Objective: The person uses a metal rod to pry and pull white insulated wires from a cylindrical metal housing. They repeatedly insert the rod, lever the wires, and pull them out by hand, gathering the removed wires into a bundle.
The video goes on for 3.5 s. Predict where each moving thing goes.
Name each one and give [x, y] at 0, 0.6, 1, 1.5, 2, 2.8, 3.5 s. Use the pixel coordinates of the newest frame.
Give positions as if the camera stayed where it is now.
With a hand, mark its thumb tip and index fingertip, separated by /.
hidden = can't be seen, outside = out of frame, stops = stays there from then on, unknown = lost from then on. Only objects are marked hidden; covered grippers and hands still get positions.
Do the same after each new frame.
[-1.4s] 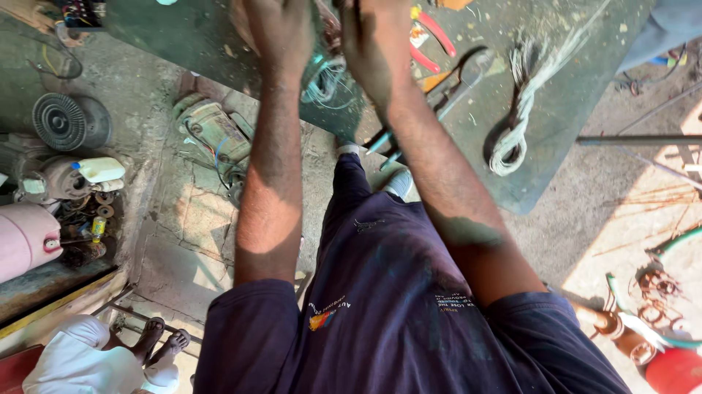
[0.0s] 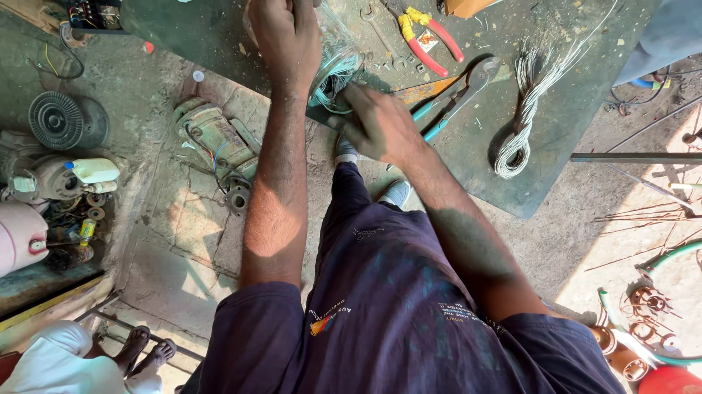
cylindrical metal housing with wire windings: [327, 46] [328, 37] [308, 40] [310, 20] [327, 32] [328, 36] [329, 41]
left hand: outside/[300, 15] outside outside outside outside/[298, 11] unknown
right hand: [343, 124]/[347, 100] [569, 54]/[563, 35] [321, 2]/outside [329, 22]/[328, 0] [333, 115]/[336, 97] [337, 109]/[351, 113] [367, 8]/[370, 5]

